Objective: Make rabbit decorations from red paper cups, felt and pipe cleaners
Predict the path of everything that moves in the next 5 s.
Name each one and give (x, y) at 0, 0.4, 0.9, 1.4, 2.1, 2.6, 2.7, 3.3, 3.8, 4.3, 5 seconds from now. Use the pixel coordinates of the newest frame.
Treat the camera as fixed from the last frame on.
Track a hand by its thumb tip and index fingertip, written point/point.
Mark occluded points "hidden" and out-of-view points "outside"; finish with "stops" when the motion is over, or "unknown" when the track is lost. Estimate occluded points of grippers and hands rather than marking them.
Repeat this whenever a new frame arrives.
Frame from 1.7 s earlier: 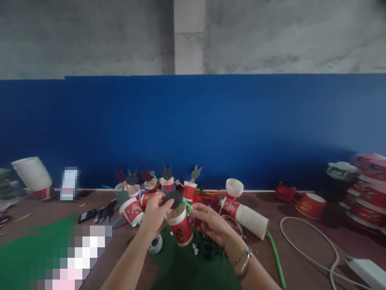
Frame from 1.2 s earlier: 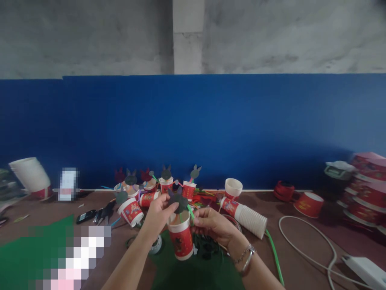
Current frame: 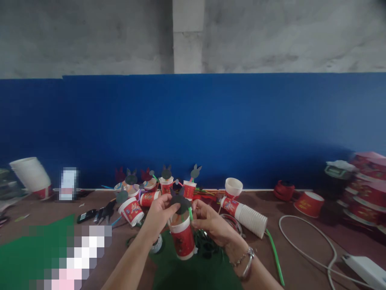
red paper cup with grey felt rabbit head and green arm: (182, 237) (180, 229) (180, 231) (181, 228) (180, 233) (181, 237) (180, 238) (180, 237) (177, 228) (179, 226) (178, 230)
right hand: (191, 224)/(194, 212) (188, 221)/(187, 212) (191, 216)/(193, 219) (189, 213)/(191, 217) (190, 219)/(195, 225) (191, 232)/(192, 229) (191, 234)/(192, 231) (188, 239)/(180, 216) (190, 220)/(192, 226) (190, 213)/(194, 224) (192, 215)/(189, 221)

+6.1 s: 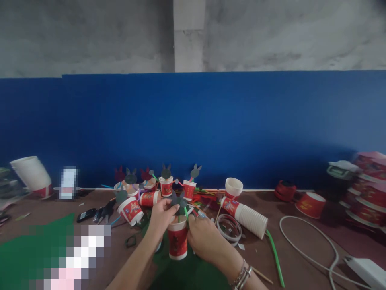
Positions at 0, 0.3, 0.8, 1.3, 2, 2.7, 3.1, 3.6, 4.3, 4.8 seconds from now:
right hand: (191, 228)/(192, 233) (192, 234)/(193, 238) (190, 235)/(191, 240) (191, 233)/(191, 237) (190, 237)/(192, 242) (188, 235)/(192, 240) (188, 234)/(193, 240) (189, 229)/(193, 237) (189, 218)/(191, 221) (187, 215)/(191, 220)

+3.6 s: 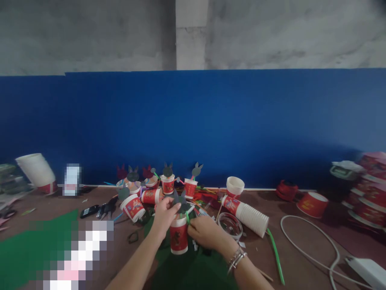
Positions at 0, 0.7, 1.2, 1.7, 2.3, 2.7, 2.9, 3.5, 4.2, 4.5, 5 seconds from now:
red paper cup with grey felt rabbit head and green arm: (179, 235) (181, 229) (182, 229) (181, 228) (189, 220) (186, 224) (186, 226) (191, 226) stops
thin roll of white tape: (230, 225) (230, 225) (230, 225) (230, 225) (230, 225) (230, 225) (230, 225) (216, 216) (199, 204) stops
left hand: (183, 203)/(179, 204) (181, 200)/(179, 200) (181, 200)/(179, 197) (180, 199)/(177, 198) (178, 196)/(176, 192) (183, 219)/(179, 210) (183, 220)/(178, 211) (184, 219)/(181, 210) (196, 217)/(198, 198) (193, 214)/(197, 207) (194, 217)/(199, 202)
right hand: (190, 226)/(194, 234) (190, 215)/(192, 219) (188, 213)/(193, 218) (188, 217)/(191, 212) (188, 222)/(185, 209) (188, 219)/(190, 222) (196, 217)/(201, 225) unknown

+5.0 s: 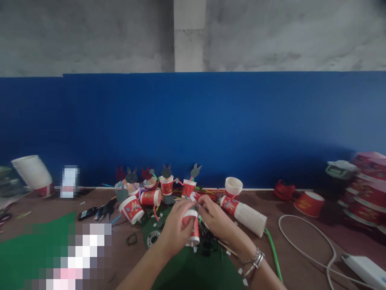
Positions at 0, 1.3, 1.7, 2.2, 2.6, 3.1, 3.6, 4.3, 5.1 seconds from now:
thin roll of white tape: (198, 204) (192, 206) (192, 205) (192, 205) (209, 217) (224, 228) (228, 224) stops
left hand: (193, 218)/(198, 203) (189, 209)/(190, 211) (186, 209)/(188, 212) (177, 201)/(179, 204) (190, 257)/(194, 259) (192, 266)/(202, 255) (196, 246)/(200, 237) (192, 211)/(193, 214) (192, 211)/(193, 215)
right hand: (199, 207)/(198, 207) (196, 211)/(197, 223) (193, 211)/(195, 225) (197, 205)/(200, 219) unknown

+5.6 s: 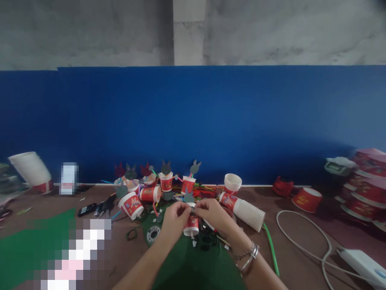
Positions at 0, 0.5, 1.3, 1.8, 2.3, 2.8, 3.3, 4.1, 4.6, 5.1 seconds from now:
small grey felt piece: (193, 211) (194, 211) (192, 208) (193, 207) (189, 206) (189, 207) (190, 207) (182, 204) (188, 204) (171, 195)
left hand: (191, 208)/(191, 211) (192, 210)/(193, 211) (191, 204)/(192, 213) (194, 209)/(193, 215) (188, 207)/(191, 213) (188, 208)/(191, 214) (189, 208)/(192, 214) (183, 205)/(183, 211) (185, 202)/(184, 205) (172, 201)/(173, 197)
right hand: (195, 211)/(193, 216) (195, 211)/(195, 215) (194, 209)/(195, 213) (195, 204)/(196, 212) (196, 204)/(193, 207) (194, 205)/(190, 209) (194, 206)/(190, 210) (195, 215)/(195, 215) (192, 206)/(193, 208) (195, 200)/(195, 204)

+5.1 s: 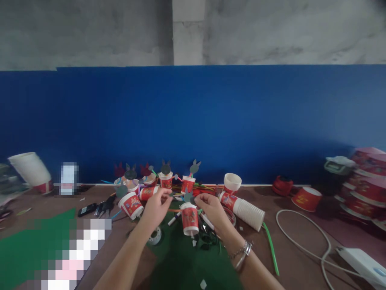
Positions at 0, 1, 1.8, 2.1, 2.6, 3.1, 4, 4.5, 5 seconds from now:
red paper cup with grey felt rabbit head and green arm: (190, 219) (189, 223) (187, 240) (187, 240) (186, 241) (187, 243) (196, 222) (191, 202) (193, 198)
small grey felt piece: (171, 195) (181, 201) (185, 207) (185, 207) (186, 207) (183, 209) (180, 199) hidden hidden
left hand: (172, 201)/(173, 197) (182, 199)/(183, 199) (188, 208)/(187, 214) (187, 211)/(186, 216) (187, 206)/(184, 217) (186, 206)/(184, 218) (182, 197)/(183, 203) (179, 195)/(181, 203) (180, 196)/(181, 199)
right hand: (195, 200)/(195, 204) (190, 204)/(191, 207) (189, 204)/(189, 209) (188, 205)/(189, 209) (188, 206)/(188, 208) (192, 229)/(197, 235) (196, 206)/(196, 210) (190, 208)/(184, 205) (190, 207)/(185, 205)

